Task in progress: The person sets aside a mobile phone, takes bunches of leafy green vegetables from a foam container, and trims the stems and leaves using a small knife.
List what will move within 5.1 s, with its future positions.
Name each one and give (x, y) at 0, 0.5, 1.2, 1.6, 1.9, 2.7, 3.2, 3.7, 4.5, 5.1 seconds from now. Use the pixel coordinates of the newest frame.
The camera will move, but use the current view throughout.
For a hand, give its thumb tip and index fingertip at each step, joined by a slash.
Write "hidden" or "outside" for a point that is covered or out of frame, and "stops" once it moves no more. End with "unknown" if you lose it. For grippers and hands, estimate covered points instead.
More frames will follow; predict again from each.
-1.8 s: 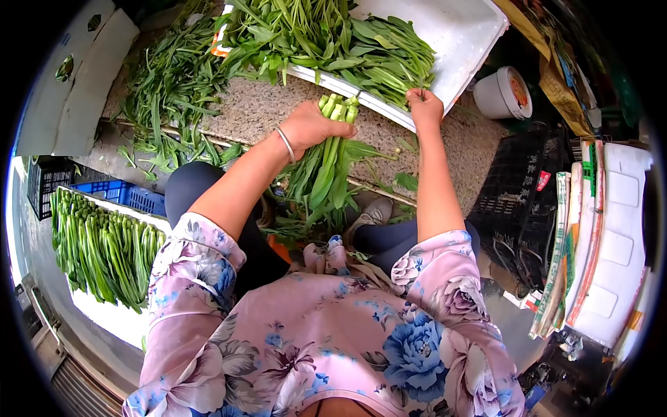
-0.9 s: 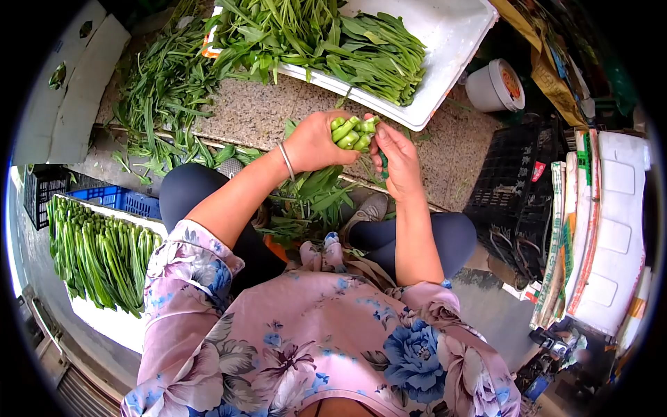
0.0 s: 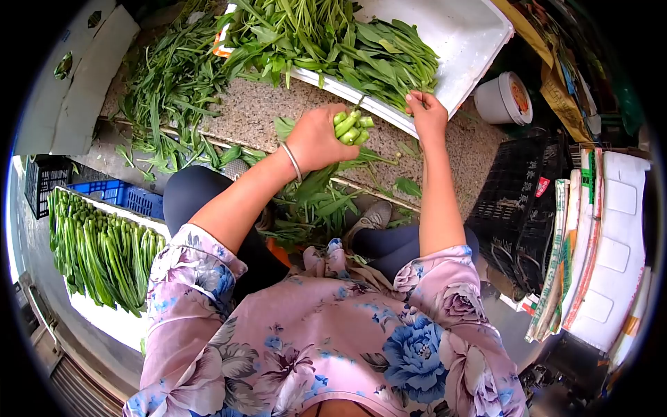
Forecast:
small green-handled knife: (424, 101) (396, 162) (391, 150) (412, 89) (416, 87) (484, 86) (414, 131) (393, 154) (396, 143) (414, 137)
bunch of leafy green stalks: (339, 148) (356, 161) (349, 162) (345, 151) (344, 150) (349, 152) (357, 158) (354, 164) (354, 163) (343, 168)
left hand: (353, 148)/(349, 125) (365, 168)/(369, 138) (356, 176)/(359, 149) (365, 160)/(370, 117) (362, 159)/(362, 126) (365, 161)/(363, 125) (362, 166)/(372, 131) (362, 172)/(367, 137) (359, 172)/(365, 135) (359, 173)/(362, 139)
right hand: (408, 97)/(411, 93) (403, 140)/(385, 133) (382, 136)/(376, 126) (410, 95)/(416, 88) (412, 95)/(418, 92) (471, 79)/(472, 78) (393, 129)/(392, 120) (392, 139)/(386, 123) (389, 135)/(384, 129) (400, 126)/(400, 126)

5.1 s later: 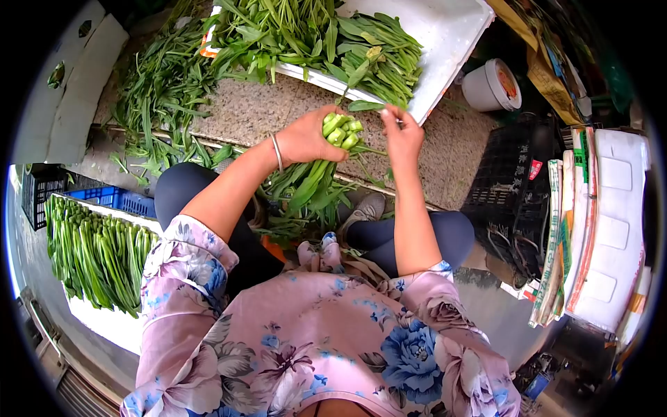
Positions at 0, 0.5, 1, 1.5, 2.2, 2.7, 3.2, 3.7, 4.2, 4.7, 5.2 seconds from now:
small green-handled knife: (399, 122) (399, 122) (384, 158) (382, 145) (398, 111) (407, 93) (418, 108) (396, 143) (372, 152) (374, 131) (387, 118)
bunch of leafy green stalks: (329, 154) (345, 148) (338, 156) (336, 157) (326, 151) (322, 143) (345, 143) (338, 151) stops
leafy stalk with yellowish leaves: hidden hidden hidden hidden hidden (384, 72) (393, 68) (343, 109) (338, 115) (333, 114) (364, 148)
left hand: (345, 158)/(346, 126) (351, 157)/(360, 120) (353, 168)/(357, 142) (352, 168)/(354, 141) (343, 149)/(343, 123) (344, 138)/(337, 112) (350, 157)/(359, 114) (350, 161)/(345, 115) (353, 158)/(344, 118) (354, 157)/(349, 115) (356, 137)/(359, 120)
right hand: (384, 112)/(384, 113) (381, 121)/(380, 118) (387, 131)/(372, 118) (384, 133)/(375, 124) (352, 124)/(348, 127) (398, 90)/(401, 87) (405, 100)/(401, 100) (403, 121)/(383, 121) (378, 129)/(367, 120) (368, 118)/(361, 121) (371, 123)/(371, 122)

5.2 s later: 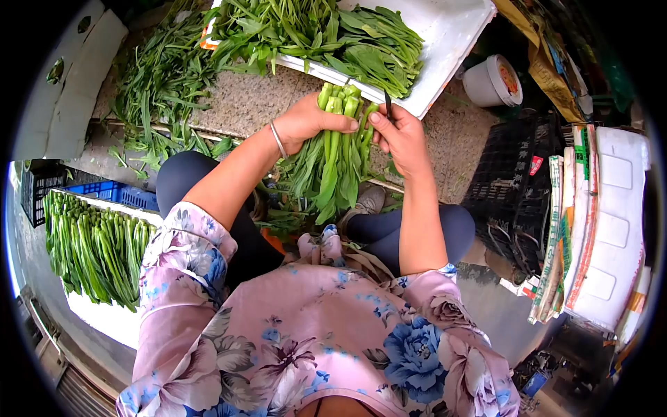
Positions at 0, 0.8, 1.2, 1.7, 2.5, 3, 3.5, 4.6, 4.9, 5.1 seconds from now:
small green-handled knife: (389, 108) hidden hidden (340, 105) (400, 94) (433, 90) (417, 69) (362, 82) (430, 70) (434, 61)
bunch of leafy green stalks: (333, 141) (305, 113) (50, 146) (71, 247) (74, 265) (94, 255) stops
leafy stalk with yellowish leaves: (365, 141) (345, 139) (336, 138) stops
left hand: (357, 127)/(360, 111) (317, 96)/(309, 63) unknown
right hand: (372, 113)/(372, 112) (372, 84)/(368, 100) (357, 88)/(354, 99) (326, 105)/(335, 116) (335, 120)/(342, 124) (418, 89)/(414, 91) (404, 66)/(395, 64) (343, 83)/(336, 81) (418, 71)/(414, 72) (408, 54)/(410, 54)

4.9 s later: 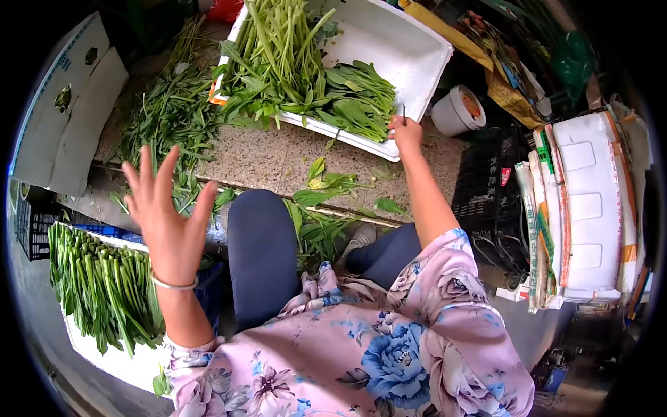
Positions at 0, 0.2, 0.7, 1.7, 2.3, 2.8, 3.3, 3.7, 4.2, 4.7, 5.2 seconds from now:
small green-handled knife: (403, 115) (406, 107) (411, 88) (377, 160) (376, 177) (401, 87) (412, 93) (390, 137) (369, 164) (369, 160) (369, 156)
small bunch of leafy green stalks: hidden hidden (372, 86) (339, 163) (339, 160) (314, 143) (307, 142) (340, 149) (320, 155) (316, 164) (319, 168)
leafy stalk with pale leaves: hidden hidden hidden hidden (371, 87) (371, 87) (374, 96) (354, 152) (333, 172) (332, 178) (337, 182)
left hand: (207, 185)/(176, 149) (342, 129)/(333, 88) (357, 144)/(351, 130) (354, 153)/(346, 146) (356, 153)/(351, 150) (338, 118)/(331, 119) (334, 119)/(327, 118) (358, 146)/(357, 125) (350, 155)/(340, 146) (347, 162)/(339, 158) (351, 164)/(341, 157)
right hand: (394, 117)/(391, 118) (384, 103)/(385, 102) (401, 89)/(403, 92) (376, 137)/(362, 144) (365, 152)/(362, 161) (396, 90)/(400, 95) (397, 88)/(399, 87) (369, 147)/(369, 134) (363, 143)/(350, 148) (358, 156)/(347, 151) (356, 159)/(351, 158)

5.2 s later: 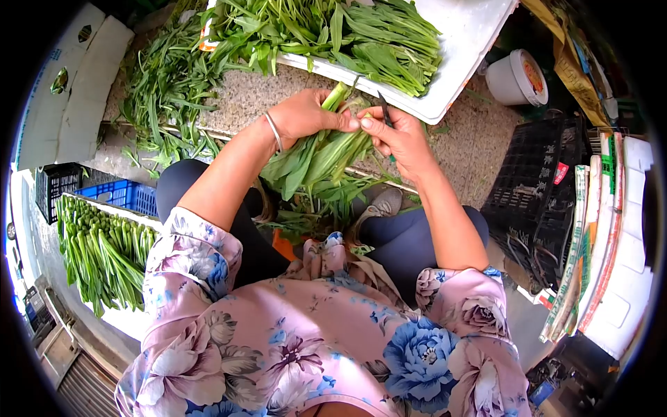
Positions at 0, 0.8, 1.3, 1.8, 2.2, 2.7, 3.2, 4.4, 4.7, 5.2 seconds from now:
small green-handled knife: (387, 119) (389, 115) (394, 113) (396, 112) (418, 70) (437, 34) (487, 42) (387, 97) (406, 89) (381, 122)
small bunch of leafy green stalks: (313, 130) (306, 129) (299, 126) (303, 115) (334, 118) (333, 104) (341, 105) (329, 131) (327, 129) (337, 102)
leafy stalk with pale leaves: (339, 149) (335, 146) (342, 138) (348, 138) hidden hidden hidden hidden hidden hidden
left hand: (357, 128)/(348, 116) (348, 120)/(341, 113) (346, 104)/(335, 100) (348, 104)/(331, 103) (341, 137)/(334, 125) (339, 115)/(330, 97) (347, 114)/(338, 98) (364, 101)/(365, 84) (362, 101)/(358, 78) (351, 100)/(352, 78)
right hand: (365, 121)/(361, 118) (368, 120)/(363, 105) (379, 120)/(368, 102) (377, 118)/(369, 102) (395, 91)/(399, 81) (429, 36)/(434, 28) (468, 28)/(466, 30) (394, 97)/(381, 78) (403, 96)/(398, 77) (379, 94)/(368, 80)

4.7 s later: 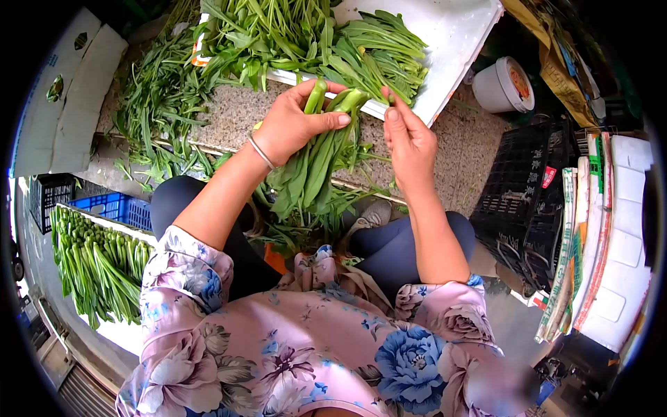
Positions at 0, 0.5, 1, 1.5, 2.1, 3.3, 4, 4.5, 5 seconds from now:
small green-handled knife: (392, 104) (368, 137) (371, 147) (395, 116) (388, 126) (393, 86) (393, 118) (351, 154) hidden
small bunch of leafy green stalks: (316, 146) (325, 119) (325, 119) (316, 152) (303, 140) (284, 116) (330, 118) (310, 107) (225, 80)
left hand: (350, 118)/(345, 95) (339, 117)/(339, 95) (337, 119)/(340, 98) (339, 111)/(343, 115) (330, 110)/(322, 109) (313, 83)/(301, 75) (341, 126)/(337, 107) (315, 119)/(310, 101) (243, 61)/(233, 66)
right hand: (389, 112)/(385, 93) (365, 111)/(355, 96) (373, 108)/(358, 97) (380, 104)/(371, 100) (360, 126)/(362, 119) (387, 91)/(392, 89) (369, 119)/(368, 116) (348, 121)/(336, 130) (290, 186)/(295, 179)

